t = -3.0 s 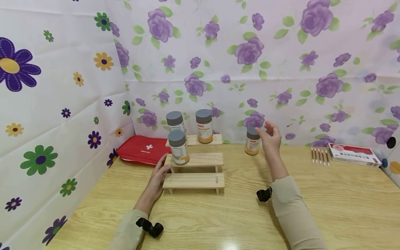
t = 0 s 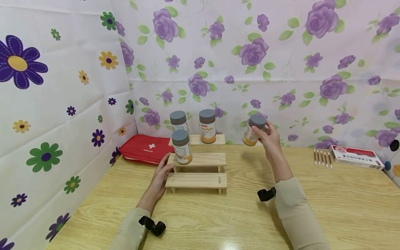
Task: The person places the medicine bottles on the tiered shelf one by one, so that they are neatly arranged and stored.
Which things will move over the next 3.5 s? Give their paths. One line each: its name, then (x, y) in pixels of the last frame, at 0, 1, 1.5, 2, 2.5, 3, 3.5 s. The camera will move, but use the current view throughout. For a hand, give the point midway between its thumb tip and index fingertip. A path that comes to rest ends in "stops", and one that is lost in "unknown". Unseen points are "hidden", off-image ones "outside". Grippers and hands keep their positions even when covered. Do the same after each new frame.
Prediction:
white and orange medicine bottle with gray cap: (254, 131) (234, 131) (217, 141) (213, 145) (210, 147) stops
right hand: (254, 121) (235, 121) (217, 131) (211, 136) stops

